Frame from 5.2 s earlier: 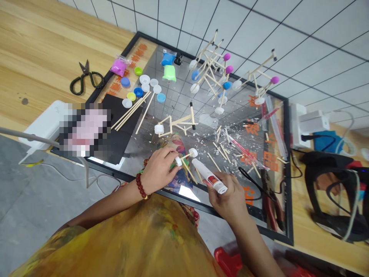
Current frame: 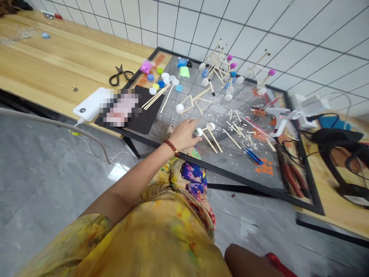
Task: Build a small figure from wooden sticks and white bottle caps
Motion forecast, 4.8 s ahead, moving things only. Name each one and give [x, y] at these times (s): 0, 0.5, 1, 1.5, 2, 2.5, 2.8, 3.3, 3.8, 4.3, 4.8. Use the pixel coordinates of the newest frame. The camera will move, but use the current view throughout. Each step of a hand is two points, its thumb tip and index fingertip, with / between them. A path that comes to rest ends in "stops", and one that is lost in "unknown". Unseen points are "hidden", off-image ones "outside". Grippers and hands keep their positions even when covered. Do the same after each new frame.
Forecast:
stick axle frame with two white cap wheels: [209, 136] [209, 136] [208, 135] [208, 135] [208, 135] [208, 131] [208, 134] [208, 134] [206, 131] [201, 126] [202, 126]
left hand: [200, 138]/[199, 122] [198, 139]/[199, 121] [198, 139]/[200, 120] [200, 139]/[201, 123] [199, 136]/[198, 126] [198, 133]/[196, 124] [198, 133]/[198, 125] [198, 130]/[196, 125] [205, 143]/[200, 135] [183, 134]/[187, 129] [190, 129]/[188, 130]

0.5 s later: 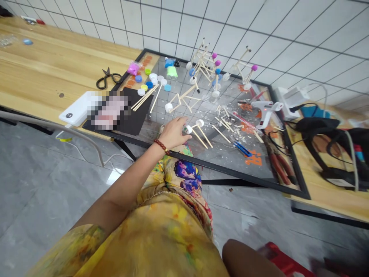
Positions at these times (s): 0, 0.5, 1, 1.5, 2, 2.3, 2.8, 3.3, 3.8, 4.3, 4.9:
stick axle frame with two white cap wheels: [199, 133] [198, 132] [198, 132] [198, 132] [197, 128] [198, 131] [197, 131] [195, 128] [190, 124] [191, 123] [185, 125]
left hand: [189, 136]/[189, 119] [189, 136]/[189, 118] [190, 136]/[190, 121] [189, 134]/[188, 124] [188, 131]/[186, 122] [188, 131]/[188, 123] [188, 128]/[186, 123] [195, 140]/[190, 133] [174, 132]/[177, 128] [180, 127]/[179, 128] [172, 127]/[172, 126]

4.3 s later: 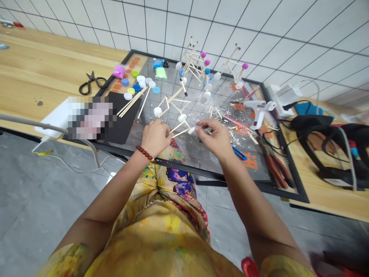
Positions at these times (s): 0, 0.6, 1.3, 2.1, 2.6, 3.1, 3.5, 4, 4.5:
stick axle frame with two white cap wheels: [181, 129] [174, 131] [172, 134] [181, 129] [182, 128] [183, 129] [189, 143] stops
left hand: [170, 133]/[169, 134] [161, 135]/[161, 133] [155, 141]/[156, 140] [163, 133]/[164, 135] [176, 130]/[173, 129] [176, 130]/[174, 132] [182, 139]/[179, 143] [177, 147]/[176, 146] [167, 149]/[170, 142]
right hand: [197, 129]/[196, 126] [181, 135]/[174, 135] [178, 138]/[172, 138] [193, 122]/[189, 121] [190, 136]/[195, 125] [191, 134]/[194, 130] [198, 146]/[202, 141] [202, 152]/[210, 141] [216, 146]/[217, 149]

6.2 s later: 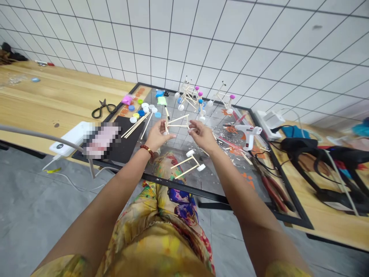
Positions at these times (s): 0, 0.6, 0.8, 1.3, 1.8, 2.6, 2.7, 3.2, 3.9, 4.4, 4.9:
stick frame with one white cap and black-tipped handlebar: [176, 122] [176, 123] [176, 123] [179, 126] [180, 126] [172, 119] [169, 116] [170, 115] [174, 118] [175, 122] [174, 123]
left hand: [176, 137]/[168, 122] [176, 137]/[169, 122] [176, 138]/[170, 122] [176, 141]/[171, 123] [175, 141]/[171, 125] [172, 134]/[163, 122] [170, 131]/[159, 120] [175, 130]/[162, 122] [172, 136]/[167, 119] [166, 136]/[168, 119] [174, 161]/[174, 160]
right hand: [189, 132]/[187, 124] [209, 132]/[212, 128] [192, 132]/[193, 125] [188, 133]/[188, 134] [189, 132]/[188, 134] [194, 131]/[194, 126] [195, 130]/[195, 126] [171, 126]/[170, 126] [173, 126]/[176, 124] [211, 138]/[211, 137] [214, 150]/[211, 151]

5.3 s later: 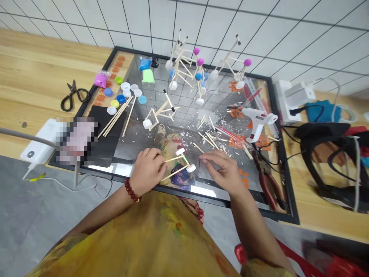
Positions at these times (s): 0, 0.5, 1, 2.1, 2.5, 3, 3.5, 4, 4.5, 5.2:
left hand: [164, 162]/[164, 163] [170, 175]/[171, 174] [167, 173]/[170, 170] [165, 165]/[166, 160] [166, 161]/[167, 163] [165, 161]/[167, 163] [165, 162]/[167, 164] [166, 162]/[167, 162] [167, 162]/[167, 162] [168, 159]/[168, 160]
right hand: [205, 161]/[199, 158] [195, 173]/[194, 169] [194, 166]/[190, 164] [181, 176]/[188, 166] [184, 173]/[186, 166] stops

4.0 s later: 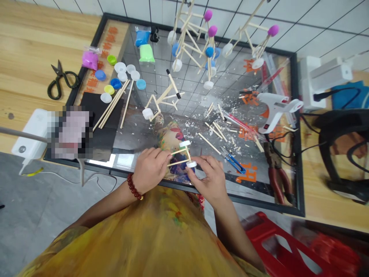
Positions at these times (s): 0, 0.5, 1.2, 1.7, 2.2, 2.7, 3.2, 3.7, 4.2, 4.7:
stick axle frame with two white cap wheels: [181, 156] [182, 156] [182, 155] [182, 155] [182, 156] [181, 156] [180, 155] [167, 157] stops
left hand: [169, 157]/[170, 157] [170, 156]/[170, 156] [171, 154]/[171, 154] [171, 152]/[171, 154] [172, 151]/[172, 153] [170, 165]/[168, 156] [162, 165]/[161, 155] [146, 160]/[150, 159] [144, 159]/[147, 159] [143, 159]/[146, 158]
right hand: [189, 167]/[190, 160] [189, 167]/[190, 160] [188, 167]/[190, 159] [189, 167]/[190, 159] [189, 167]/[190, 159] [188, 167]/[192, 155] [192, 169]/[197, 160] [171, 160]/[169, 158] [172, 164]/[173, 163] [177, 160]/[173, 157]

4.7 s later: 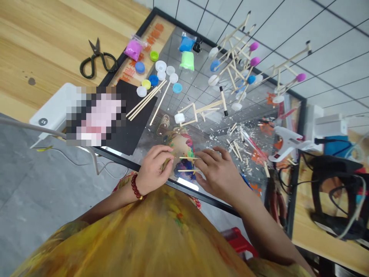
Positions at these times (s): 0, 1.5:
stick axle frame with two white cap wheels: [188, 164] [210, 163]
left hand: [170, 160]/[174, 160] [195, 161]/[196, 159]
right hand: [199, 168]/[195, 164] [238, 162]/[239, 155]

